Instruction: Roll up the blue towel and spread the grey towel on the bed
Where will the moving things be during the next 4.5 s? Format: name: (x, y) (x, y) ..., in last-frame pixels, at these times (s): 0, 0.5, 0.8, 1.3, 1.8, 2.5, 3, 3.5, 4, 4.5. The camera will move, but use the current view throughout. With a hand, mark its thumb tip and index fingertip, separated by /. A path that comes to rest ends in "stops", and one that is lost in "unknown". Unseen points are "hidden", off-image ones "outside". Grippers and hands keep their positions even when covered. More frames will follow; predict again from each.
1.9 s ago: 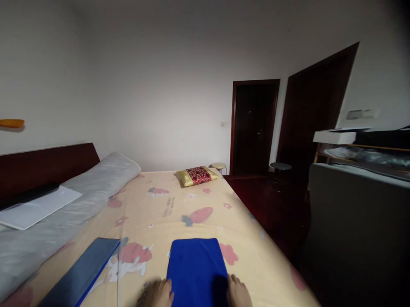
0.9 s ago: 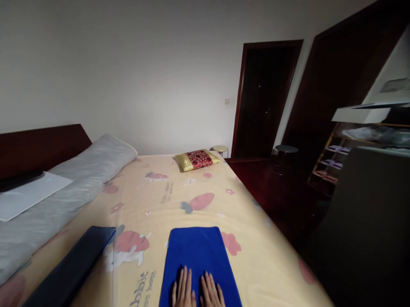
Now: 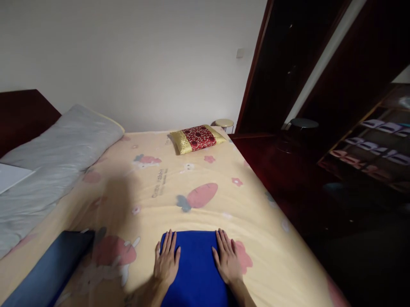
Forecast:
left hand: (178, 248)/(176, 232) (158, 259)/(158, 242) (187, 293)/(192, 272) outside outside outside outside outside outside outside
right hand: (213, 248)/(217, 231) (221, 255)/(224, 239) (195, 290)/(191, 271) outside/(236, 294) outside outside outside outside outside outside

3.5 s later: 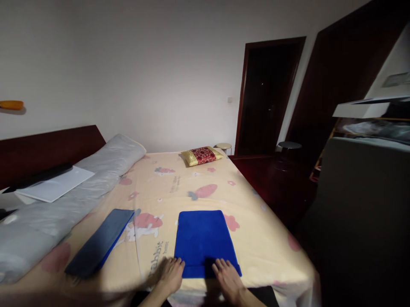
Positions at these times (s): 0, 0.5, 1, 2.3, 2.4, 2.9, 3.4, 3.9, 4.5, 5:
left hand: (177, 275)/(184, 262) (197, 303)/(205, 271) (183, 282)/(190, 272) (172, 273)/(183, 269) (172, 272)/(182, 269) (173, 275)/(180, 272) (176, 279)/(181, 276) (173, 270)/(178, 261) (189, 287)/(199, 267) (182, 276)/(190, 262)
right hand: (219, 283)/(210, 264) (220, 305)/(203, 274) (225, 278)/(221, 266) (232, 269)/(224, 258) (232, 269)/(224, 259) (232, 269)/(225, 261) (229, 276)/(224, 265) (238, 266)/(231, 254) (220, 301)/(205, 269) (228, 267)/(223, 261)

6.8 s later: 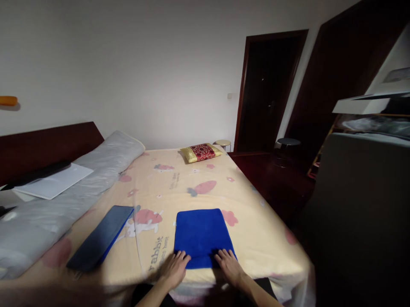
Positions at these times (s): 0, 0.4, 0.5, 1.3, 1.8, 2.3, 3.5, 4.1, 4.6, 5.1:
left hand: (181, 269)/(191, 262) (181, 268)/(191, 262) (181, 269)/(191, 262) (182, 267)/(190, 262) (182, 266)/(188, 263) (182, 266)/(187, 263) (186, 264)/(190, 256) (188, 271)/(196, 258) (181, 264)/(183, 253) (180, 272)/(189, 255)
right hand: (221, 268)/(213, 256) (220, 270)/(214, 256) (221, 268)/(214, 255) (223, 265)/(215, 254) (223, 261)/(217, 258) (224, 268)/(217, 256) (225, 267)/(217, 250) (222, 276)/(211, 256) (227, 265)/(224, 246) (223, 262)/(216, 255)

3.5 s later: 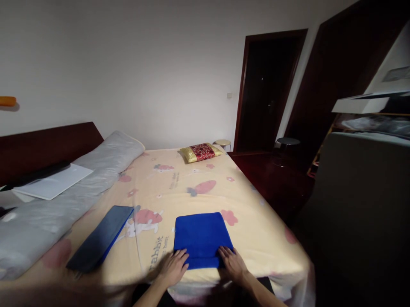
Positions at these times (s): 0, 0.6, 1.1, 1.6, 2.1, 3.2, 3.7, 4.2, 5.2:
left hand: (186, 264)/(190, 255) (188, 271)/(196, 257) (181, 263)/(183, 252) (180, 271)/(189, 255) (180, 266)/(186, 257) (186, 262)/(188, 250) (186, 269)/(194, 256) (178, 264)/(188, 253) (183, 275)/(189, 252)
right hand: (225, 266)/(217, 249) (222, 275)/(211, 255) (227, 264)/(224, 245) (223, 262)/(216, 254) (224, 268)/(220, 261) (222, 263)/(219, 246) (222, 259)/(215, 256) (222, 259)/(217, 255) (223, 266)/(219, 249)

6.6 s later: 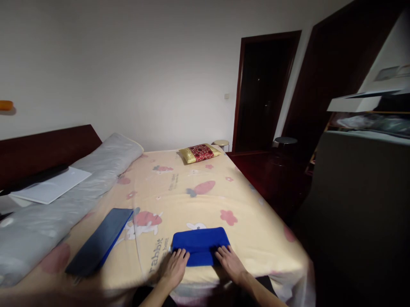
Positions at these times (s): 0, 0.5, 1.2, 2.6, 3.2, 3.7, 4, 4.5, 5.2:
blue towel: (201, 247) (200, 254) (201, 253) (199, 258) (199, 257) (199, 253) (200, 253) (201, 255) (200, 258)
left hand: (178, 264)/(188, 252) (185, 275)/(192, 258) (185, 282)/(197, 257) (187, 275)/(193, 258) (183, 278)/(184, 251) (179, 263)/(187, 250) (183, 272)/(188, 252) (179, 260)/(188, 247) (177, 266)/(182, 255)
right hand: (222, 259)/(214, 255) (220, 271)/(211, 256) (224, 281)/(208, 256) (220, 274)/(216, 262) (228, 277)/(219, 247) (221, 257)/(214, 250) (223, 259)/(214, 251) (222, 254)/(216, 249) (226, 263)/(219, 249)

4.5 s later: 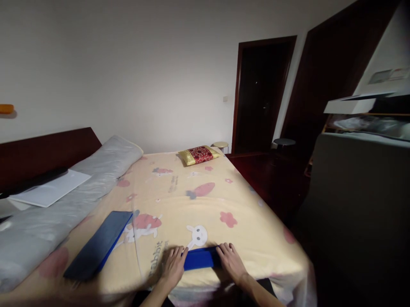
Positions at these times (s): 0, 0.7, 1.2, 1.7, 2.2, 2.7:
blue towel: (201, 258) (200, 261) (200, 261) (201, 259) (198, 254) (227, 253)
left hand: (179, 263)/(188, 249) (177, 269)/(182, 258) (172, 274)/(176, 257) (172, 273)/(176, 255) (173, 272)/(177, 253) (202, 291)/(203, 268)
right hand: (222, 256)/(216, 251) (226, 266)/(219, 251) (226, 267)/(219, 250) (229, 261)/(223, 255) (219, 252)/(213, 242) (229, 240)/(224, 235)

